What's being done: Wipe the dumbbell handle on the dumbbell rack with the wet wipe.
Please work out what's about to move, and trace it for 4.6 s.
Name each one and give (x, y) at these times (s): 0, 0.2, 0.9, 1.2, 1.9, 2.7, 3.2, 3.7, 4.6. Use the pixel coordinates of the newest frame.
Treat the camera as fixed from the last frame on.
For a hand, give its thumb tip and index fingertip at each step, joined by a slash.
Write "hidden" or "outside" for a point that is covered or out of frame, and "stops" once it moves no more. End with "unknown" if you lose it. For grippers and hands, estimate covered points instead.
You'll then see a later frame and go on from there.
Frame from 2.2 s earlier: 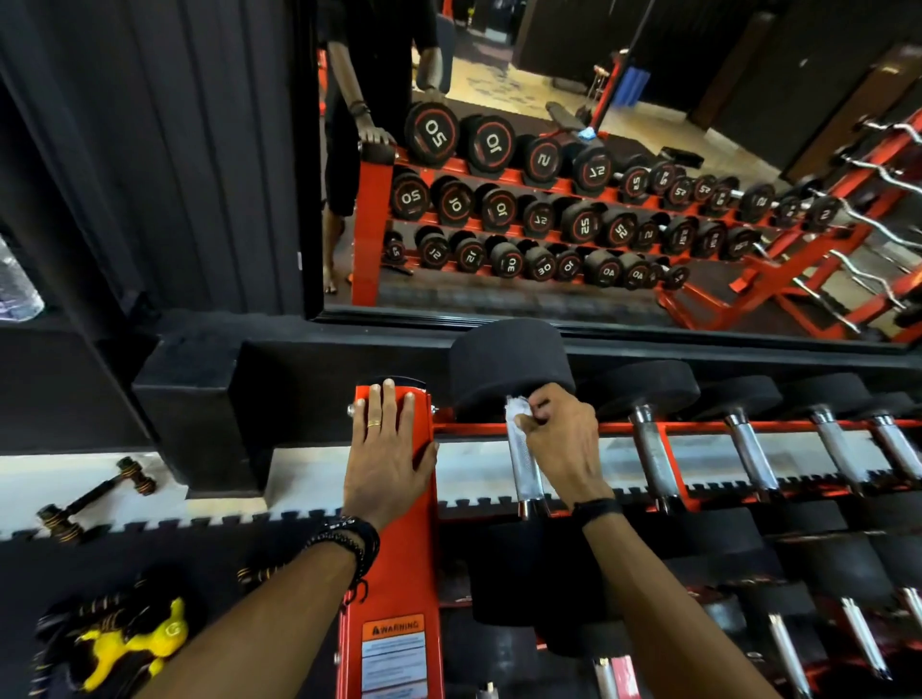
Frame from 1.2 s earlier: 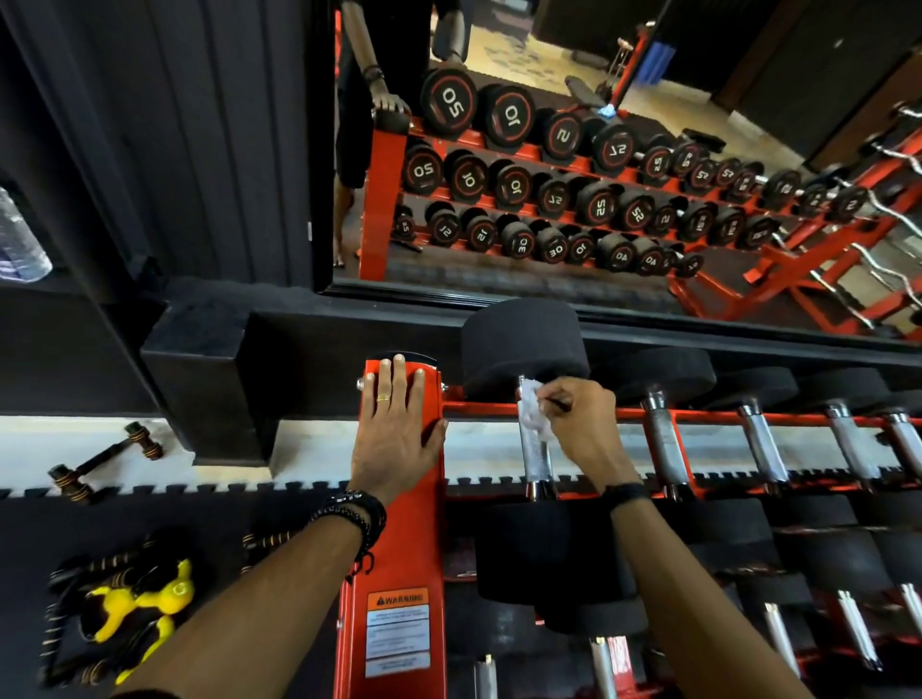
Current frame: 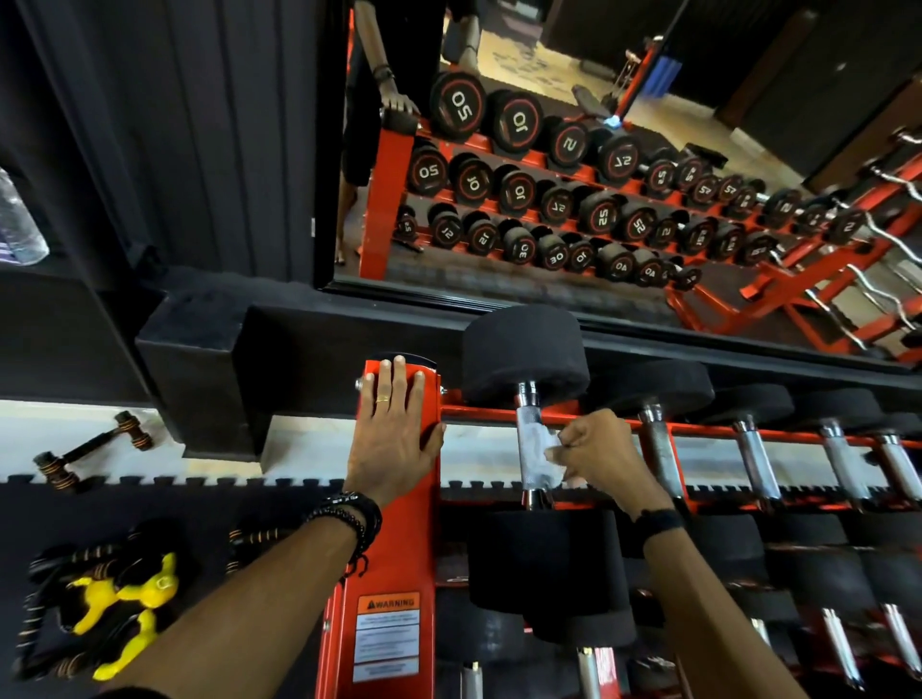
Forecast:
white wet wipe: (543, 451) (567, 396) (535, 458) (528, 407) (553, 479) (549, 460) (546, 446) (507, 424) (524, 422)
right hand: (553, 453)/(562, 459) (582, 408)/(579, 404) (533, 465)/(531, 456) (526, 417)/(527, 409) (555, 467)/(556, 473) (565, 466)/(535, 462) (553, 445)/(538, 442) (494, 414)/(500, 420) (517, 422)/(546, 426)

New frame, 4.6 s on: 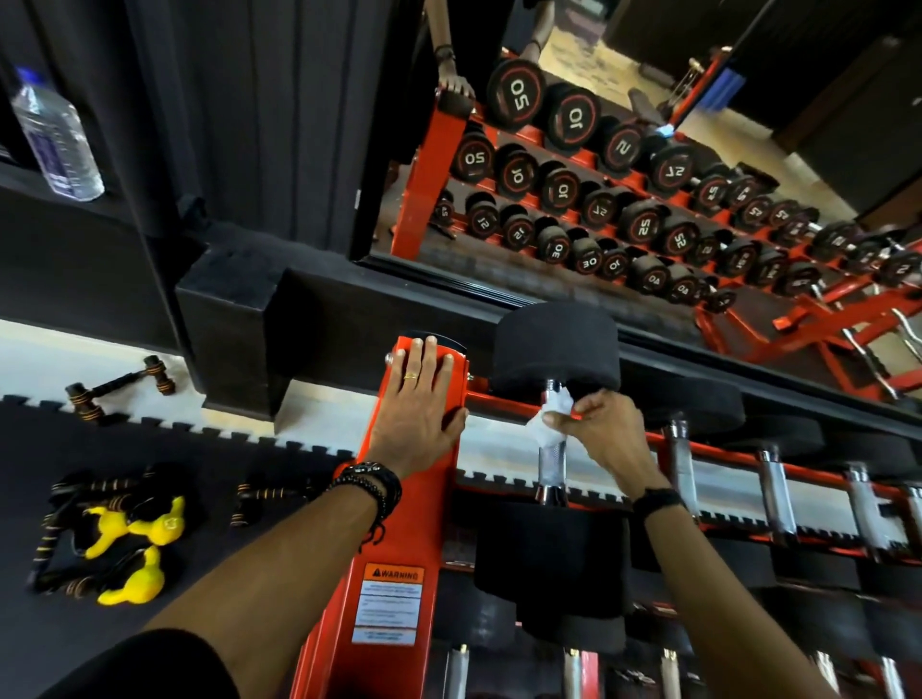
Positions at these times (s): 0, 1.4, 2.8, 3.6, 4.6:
white wet wipe: (549, 419) (571, 483) (536, 430) (556, 438) (570, 420)
right hand: (542, 418)/(570, 426) (570, 459)/(557, 451) (510, 416)/(521, 419) (567, 440)/(568, 448) (578, 428)/(556, 413)

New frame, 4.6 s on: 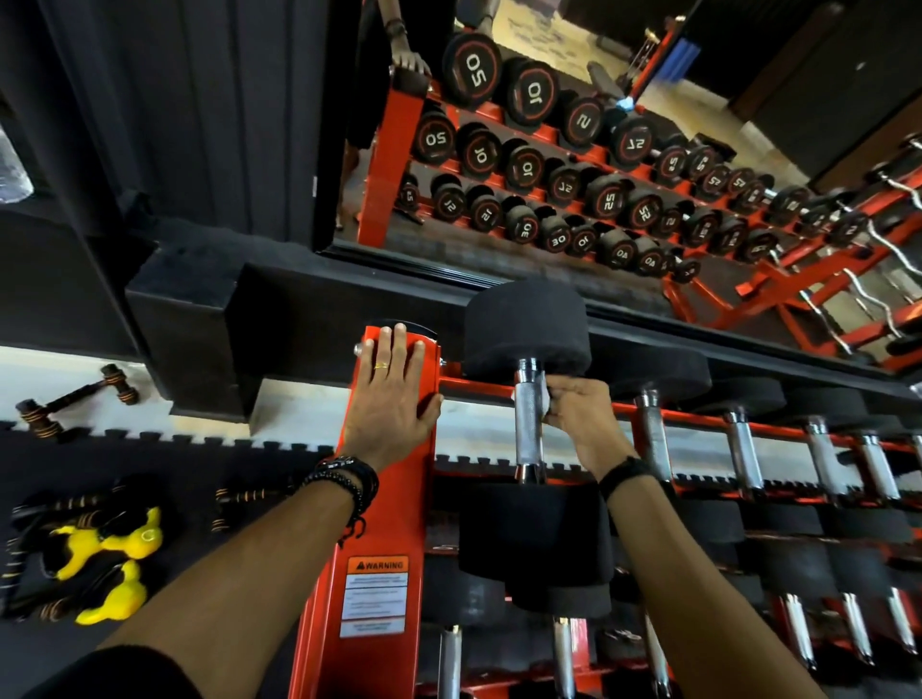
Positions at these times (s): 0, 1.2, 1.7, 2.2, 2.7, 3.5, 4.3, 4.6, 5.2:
white wet wipe: (545, 398) (523, 454) (531, 458) (549, 462) (543, 447) (508, 461) (556, 451) (534, 456) (549, 446)
right hand: (553, 405)/(530, 392) (528, 406)/(541, 439) (521, 406)/(537, 447) (534, 379)/(536, 425) (525, 375)/(520, 428) (483, 436)/(506, 444) (565, 473)/(544, 457) (550, 429)/(547, 431) (532, 390)/(533, 411)

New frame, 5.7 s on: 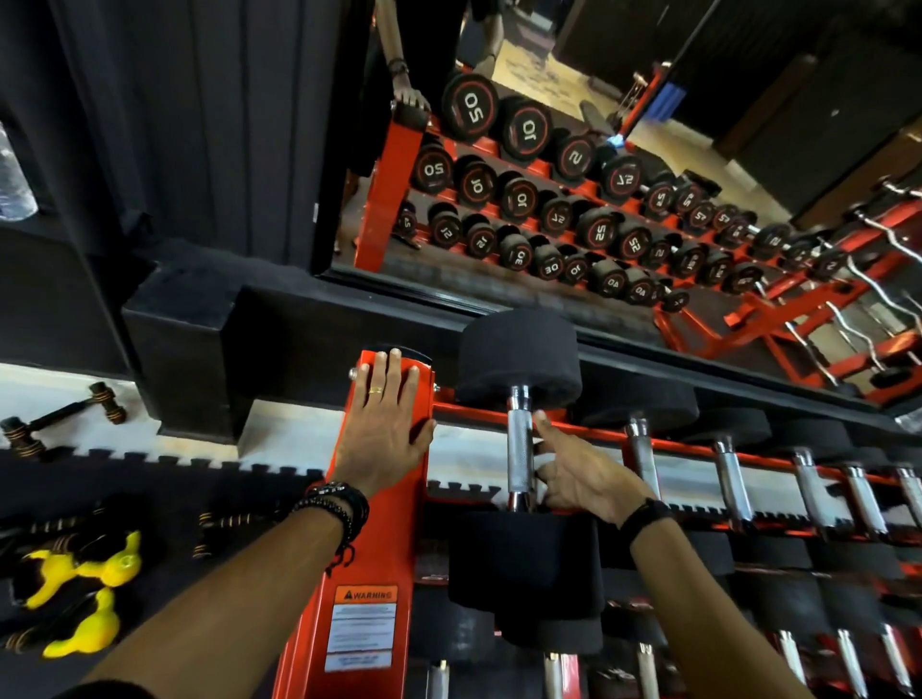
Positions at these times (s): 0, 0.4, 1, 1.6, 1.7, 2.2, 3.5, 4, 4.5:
white wet wipe: (549, 464) (557, 457) (570, 446) (626, 462) (619, 457) (628, 455) hidden hidden hidden
left hand: (430, 415)/(408, 368) (430, 415)/(409, 369) (497, 380)/(480, 332) (596, 392)/(586, 382) (597, 391)/(588, 379) (594, 387)/(591, 373) (603, 382)/(597, 369) (600, 383)/(588, 371) (598, 386)/(590, 373)
right hand: (535, 412)/(525, 450) (524, 450)/(527, 450) (572, 459)/(587, 440) (625, 459)/(619, 464) (620, 461)/(617, 459) (631, 463)/(630, 457) (614, 436)/(644, 430) (602, 447)/(648, 433) (609, 445)/(639, 430)

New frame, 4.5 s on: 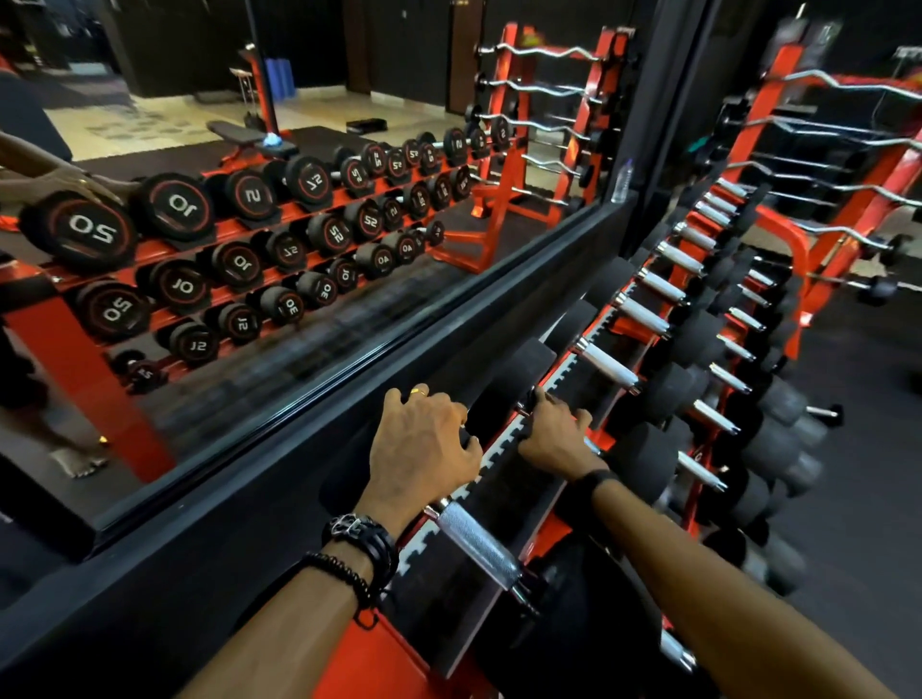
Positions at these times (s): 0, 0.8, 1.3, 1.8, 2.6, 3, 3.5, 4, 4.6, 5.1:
white wet wipe: hidden (521, 409) (532, 411) (531, 399) (541, 402) (560, 418) hidden hidden hidden hidden
right hand: (526, 442)/(531, 403) (518, 424)/(532, 413) (533, 390)/(542, 417) (518, 447)/(537, 404) (513, 466)/(547, 402) (536, 475)/(568, 419) (522, 452)/(562, 400) (545, 457)/(563, 426) (547, 476)/(582, 434) (558, 465)/(576, 446)

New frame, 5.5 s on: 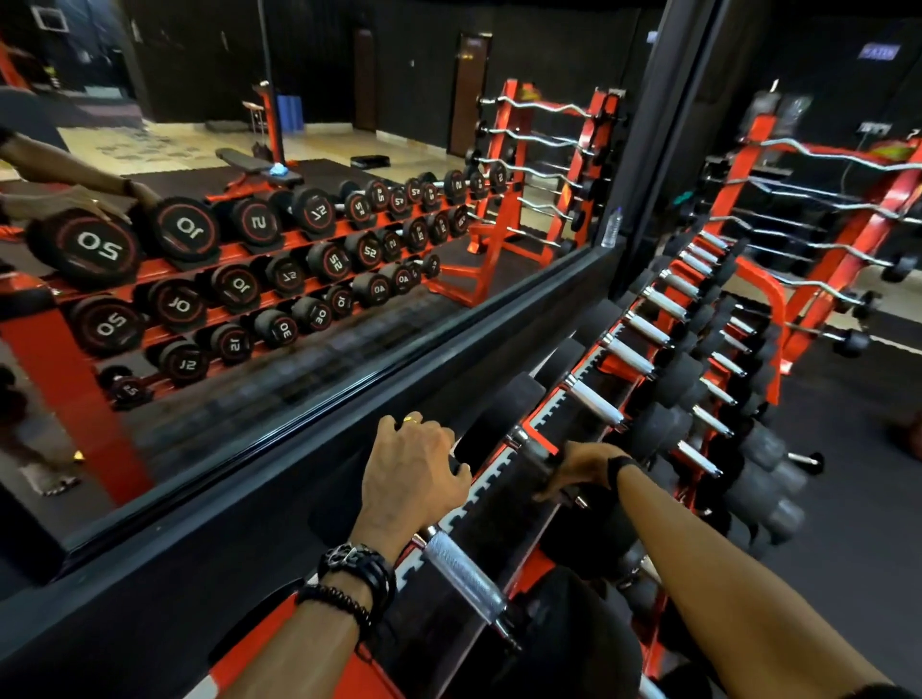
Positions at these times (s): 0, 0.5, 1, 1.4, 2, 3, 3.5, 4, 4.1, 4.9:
white wet wipe: hidden (565, 485) (521, 442) (549, 470) hidden hidden hidden hidden hidden hidden
right hand: (534, 501)/(549, 480) (569, 491)/(582, 460) (533, 449)/(538, 451) (556, 467)/(559, 468) (553, 495)/(558, 484) (531, 487)/(563, 483) (575, 488)/(580, 465) (562, 485)/(562, 471) (561, 488)/(560, 474) (569, 471)/(566, 459)

